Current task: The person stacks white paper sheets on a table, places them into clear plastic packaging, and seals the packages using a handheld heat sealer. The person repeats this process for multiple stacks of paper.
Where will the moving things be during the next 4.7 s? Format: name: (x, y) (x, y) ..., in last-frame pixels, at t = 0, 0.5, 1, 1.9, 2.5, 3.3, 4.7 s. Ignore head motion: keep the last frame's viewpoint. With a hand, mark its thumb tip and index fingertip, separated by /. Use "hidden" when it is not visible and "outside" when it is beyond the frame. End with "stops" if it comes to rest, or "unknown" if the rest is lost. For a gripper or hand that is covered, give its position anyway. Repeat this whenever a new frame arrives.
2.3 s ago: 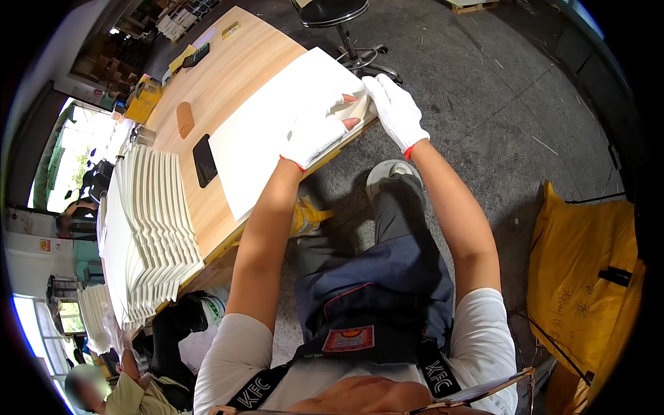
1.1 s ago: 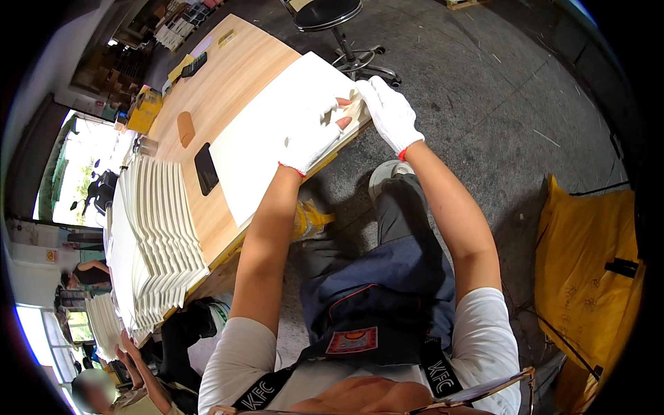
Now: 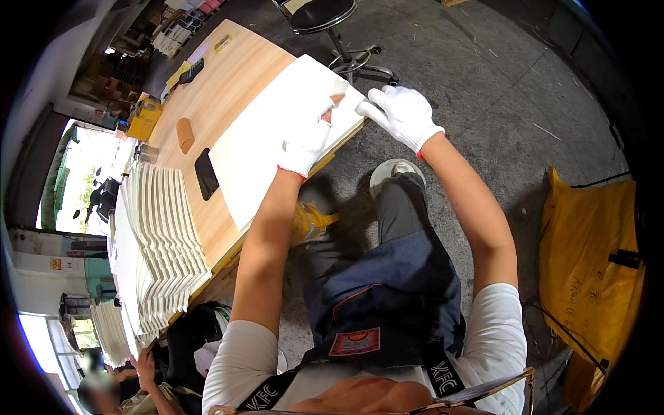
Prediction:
left hand: (328, 111)/(339, 98) (339, 116)/(344, 106) (347, 120)/(347, 104) (340, 112)/(339, 98) (343, 115)/(342, 100) (339, 112)/(345, 99) (338, 115)/(347, 107)
right hand: (363, 111)/(377, 102) (356, 87)/(361, 94) (359, 87)/(364, 95) (352, 93)/(361, 93) (359, 87)/(366, 95) (360, 88)/(366, 95) (355, 92)/(362, 96)

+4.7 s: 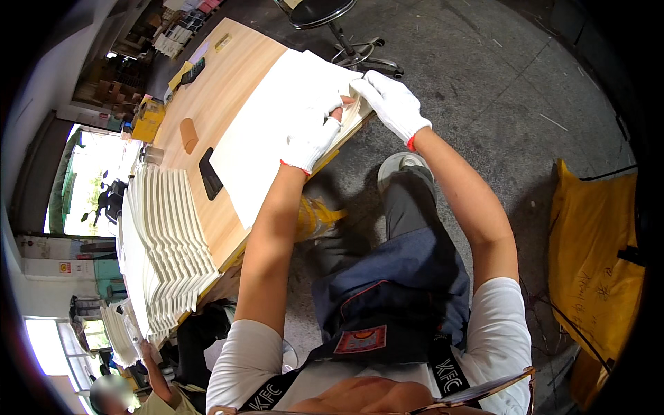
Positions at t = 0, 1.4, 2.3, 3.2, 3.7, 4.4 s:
left hand: (339, 110)/(349, 101) (343, 103)/(340, 88) (341, 110)/(346, 97) (348, 116)/(346, 103) (347, 117)/(346, 102) (334, 112)/(343, 95)

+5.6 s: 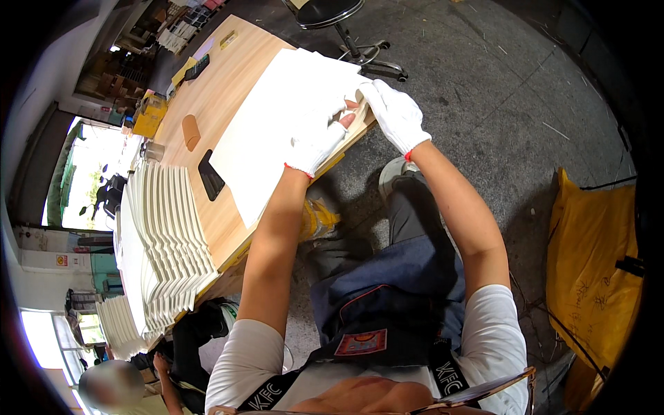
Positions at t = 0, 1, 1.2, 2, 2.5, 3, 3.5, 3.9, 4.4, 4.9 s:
batch of white paper sheets: (275, 124) (273, 124) (274, 124) (274, 123) (271, 124) (274, 124) (279, 126) (271, 123) (277, 116) (138, 197)
left hand: (351, 120)/(351, 107) (348, 117)/(351, 105) (346, 117)/(350, 105) (345, 114)/(351, 91) (346, 117)/(348, 99) (344, 113)/(346, 94) (285, 156)/(277, 137) (255, 172)/(247, 153) (243, 163)/(258, 154) (154, 265)/(152, 250)
right hand: (365, 96)/(368, 92) (367, 96)/(366, 92) (367, 95)/(368, 94) (378, 85)/(377, 97) (370, 97)/(388, 100) (369, 102)/(384, 113) (355, 77)/(368, 78) (280, 137)/(281, 142) (306, 113)/(307, 109) (256, 158)/(245, 179)

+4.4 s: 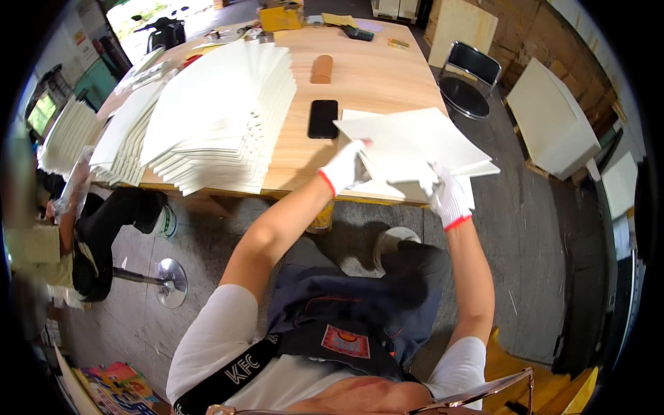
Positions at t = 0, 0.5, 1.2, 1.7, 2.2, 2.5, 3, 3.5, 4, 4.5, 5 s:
batch of white paper sheets: (412, 143) (326, 82) (186, 85) (199, 87) (200, 102) stops
thin stack of white paper sheets: (407, 187) (407, 187) (407, 187) (407, 187) (407, 187) (407, 187) (407, 187) (407, 187) (407, 187) (409, 152) (415, 99)
left hand: (367, 144)/(371, 147) (262, 136)/(264, 122) (185, 115)/(186, 109) (180, 121)/(185, 113) (170, 147)/(176, 137) (182, 181)/(190, 171) (275, 247)/(292, 243) (304, 255)/(317, 242) (337, 197)/(329, 169) (355, 194)/(353, 167) (358, 179)/(349, 156)
right hand: (433, 162)/(428, 158) (433, 171)/(395, 166) (403, 243)/(383, 242) (396, 244)/(377, 242) (392, 250)/(375, 251) (385, 261)/(370, 260) (387, 278)/(371, 274) (395, 278)/(382, 275) (486, 206)/(481, 203) (476, 189)/(474, 188) (468, 127)/(466, 128)

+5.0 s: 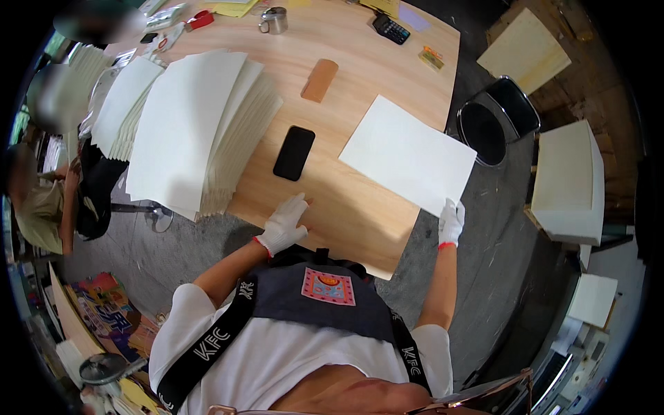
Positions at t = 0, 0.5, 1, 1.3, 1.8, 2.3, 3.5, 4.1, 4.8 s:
thin stack of white paper sheets: (409, 154) (391, 90) (385, 86) stops
left hand: (306, 228)/(308, 203) (297, 236)/(293, 213) (302, 240)/(299, 218) (275, 247)/(285, 221) (127, 245)/(132, 249) (103, 214)/(112, 217) (158, 60)/(160, 59) (161, 67)/(162, 65) (160, 67)/(161, 66)
right hand: (451, 200)/(450, 198) (439, 125)/(440, 126) (431, 154)/(438, 150) (396, 148)/(399, 139) (226, 104)/(237, 86) (174, 118)/(175, 96) (148, 30)/(156, 21) (165, 31)/(173, 15) (180, 16)/(184, 12)

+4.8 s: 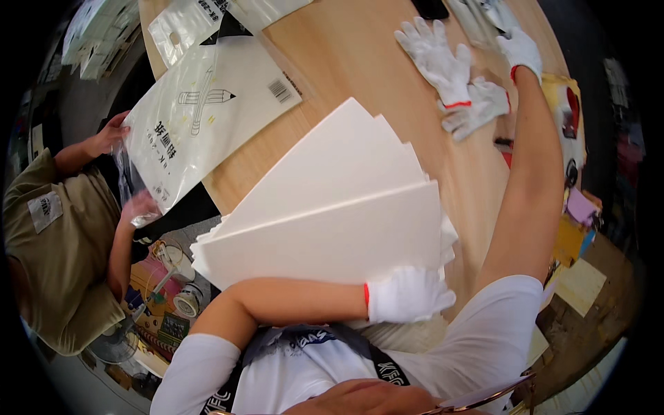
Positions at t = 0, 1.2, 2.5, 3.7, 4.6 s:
folded bundle of clear printed plastic bags: (488, 19) (513, 85) outside (413, 414) (407, 381)
left hand: (432, 307)/(434, 297) (432, 294)/(434, 288) (469, 302)/(489, 293) outside (394, 387)/(409, 379)
right hand: (499, 39)/(505, 35) (524, 78)/(509, 73) outside (387, 403)/(409, 402) (395, 383)/(409, 378)

